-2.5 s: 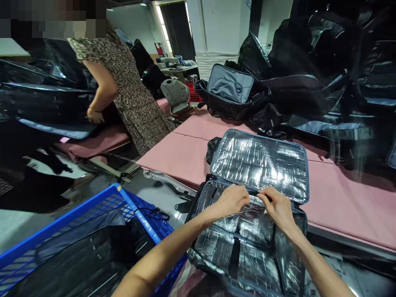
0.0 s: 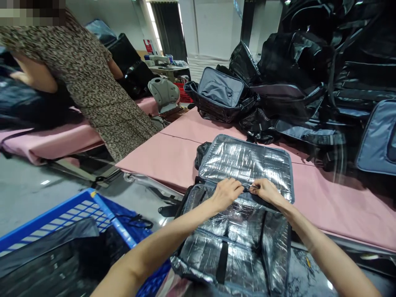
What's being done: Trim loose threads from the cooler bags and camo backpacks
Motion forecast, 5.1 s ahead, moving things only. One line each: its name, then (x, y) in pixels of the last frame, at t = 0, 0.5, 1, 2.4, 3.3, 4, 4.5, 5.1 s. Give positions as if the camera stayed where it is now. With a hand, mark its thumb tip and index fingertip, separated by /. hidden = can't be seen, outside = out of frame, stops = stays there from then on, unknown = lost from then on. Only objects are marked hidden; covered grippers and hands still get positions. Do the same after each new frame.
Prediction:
black thread snips: (249, 187) (250, 189) (263, 188) (246, 192) (241, 187) stops
left hand: (242, 190)/(241, 189) (244, 192)/(242, 195) (243, 191)/(242, 193) (236, 190)/(237, 193) (225, 180)/(225, 184) stops
right hand: (251, 189)/(253, 193) (253, 191)/(255, 195) (261, 190)/(261, 182) (250, 189)/(248, 189) (245, 185)/(245, 185) stops

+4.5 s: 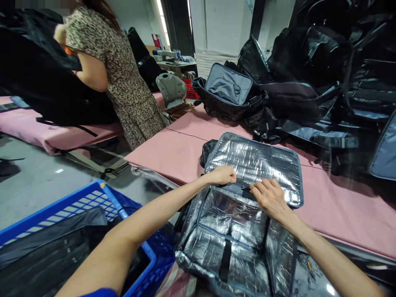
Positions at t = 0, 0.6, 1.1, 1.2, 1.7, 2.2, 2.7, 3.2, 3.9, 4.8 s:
black thread snips: (248, 189) (247, 189) (246, 189) (246, 189) (237, 184) (235, 184) (235, 184) (234, 184) (280, 204) (267, 213)
left hand: (233, 181)/(232, 184) (232, 181)/(232, 184) (232, 181)/(232, 185) (232, 181)/(232, 185) (231, 180)/(231, 185) (232, 180)/(231, 185) (232, 179)/(230, 184) (232, 179)/(230, 184) (241, 187)/(240, 190) (237, 203)/(234, 211)
right hand: (254, 186)/(253, 188) (253, 187)/(252, 188) (252, 187)/(251, 186) (252, 187)/(252, 188) (238, 183)/(238, 181) (238, 183)/(238, 182) (238, 183)/(237, 182) (237, 183)/(235, 182) (288, 203)/(276, 197) (266, 212)/(264, 203)

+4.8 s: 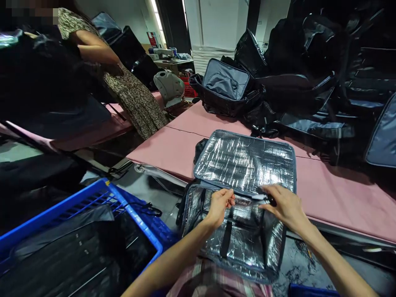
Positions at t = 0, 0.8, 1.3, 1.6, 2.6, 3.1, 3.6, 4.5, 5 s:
black thread snips: (264, 199) (244, 193) (245, 186) (245, 187) (243, 186) (252, 188) (256, 192) (251, 188) (252, 190)
left hand: (235, 190)/(233, 198) (236, 189)/(235, 198) (236, 189)/(235, 198) (236, 189)/(235, 198) (236, 189)/(235, 199) (237, 192)/(235, 200) (240, 186)/(241, 193) (242, 188)/(242, 188) (240, 185)/(242, 187)
right hand: (263, 198)/(261, 190) (247, 190)/(249, 189) (250, 184)/(251, 184) (250, 186)/(252, 187) (247, 186)/(248, 185) (255, 187)/(256, 188) (261, 192)/(261, 191) (256, 189)/(256, 189) (256, 190)/(255, 190)

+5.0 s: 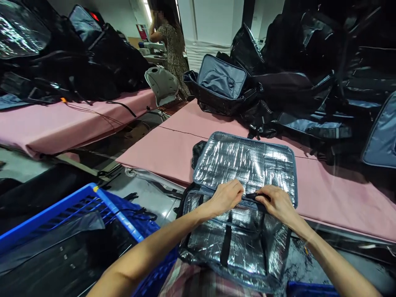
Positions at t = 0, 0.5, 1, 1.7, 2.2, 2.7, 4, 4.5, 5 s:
camo cooler backpack with silver lining: (239, 206) (238, 206) (241, 202) (241, 185) (239, 188) (249, 182) hidden hidden (246, 201)
black thread snips: (251, 196) (249, 197) (283, 174) (298, 143) (268, 136) (306, 71) hidden hidden hidden
left hand: (239, 192)/(241, 194) (240, 192)/(242, 196) (200, 175)/(195, 172) (201, 165)/(195, 170) unknown
right hand: (256, 196)/(255, 196) (256, 196)/(255, 197) (283, 178)/(283, 175) (290, 143)/(290, 150) (267, 139)/(267, 142) (308, 73)/(304, 70) unknown

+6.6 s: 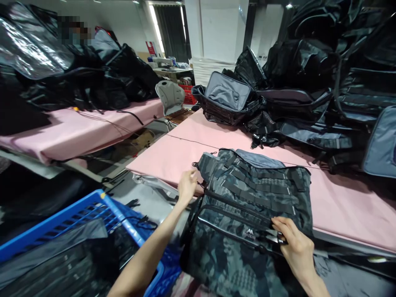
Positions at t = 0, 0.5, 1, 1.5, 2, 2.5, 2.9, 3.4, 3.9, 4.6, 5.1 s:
camo cooler backpack with silver lining: (247, 219) (250, 219) (257, 221) (255, 210) (261, 203) (259, 202) (263, 198) stops
black thread snips: (275, 237) (272, 234) (273, 237) (304, 192) (308, 194) (305, 189) (336, 178) (328, 184) (323, 181) (329, 178) (320, 180)
left hand: (198, 177)/(201, 175) (216, 190)/(216, 194) (220, 183)/(218, 179) (285, 181)/(289, 182) (290, 185)/(295, 188) (288, 185)/(295, 187) (302, 176)/(310, 171) (309, 176)/(308, 174) (307, 176)/(309, 177) (310, 174)/(309, 176) (306, 172)/(306, 173)
right hand: (288, 234)/(272, 221) (288, 232)/(273, 221) (287, 231)/(272, 223) (307, 191)/(303, 184) (311, 193)/(305, 187) (306, 189)/(303, 187) (324, 175)/(316, 179) (325, 181)/(325, 179) (322, 181)/(321, 179) (321, 177)/(320, 174) (310, 176)/(308, 178)

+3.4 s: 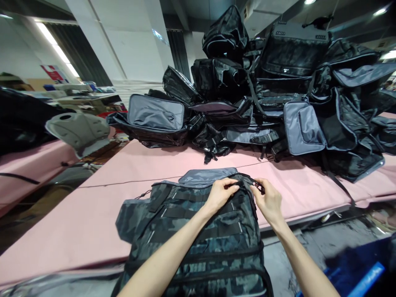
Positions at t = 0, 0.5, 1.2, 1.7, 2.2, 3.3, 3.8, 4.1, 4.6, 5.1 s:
camo cooler backpack with silver lining: (193, 241) (196, 241) (195, 241) (194, 242) (195, 241) (195, 241) (196, 243) (194, 244) (193, 249) (193, 252)
black thread snips: (258, 187) (253, 187) (255, 182) (250, 186) (259, 184) (244, 184) (251, 185) (252, 185) (252, 181) (249, 190)
left hand: (239, 187)/(241, 184) (238, 188)/(241, 186) (238, 185)/(241, 186) (237, 183)/(238, 183) (233, 181)/(234, 182) (235, 182)/(237, 183) (238, 183)/(240, 183) (237, 184)/(240, 183) (236, 185)/(243, 184) (238, 193)/(238, 189)
right hand: (254, 186)/(255, 182) (251, 188)/(251, 184) (248, 184)/(249, 179) (241, 186)/(241, 188) (248, 184)/(250, 178) (246, 187)/(246, 185) (250, 185)/(248, 182) (251, 185)/(250, 182) (243, 186)/(244, 194) (238, 189)/(240, 193)

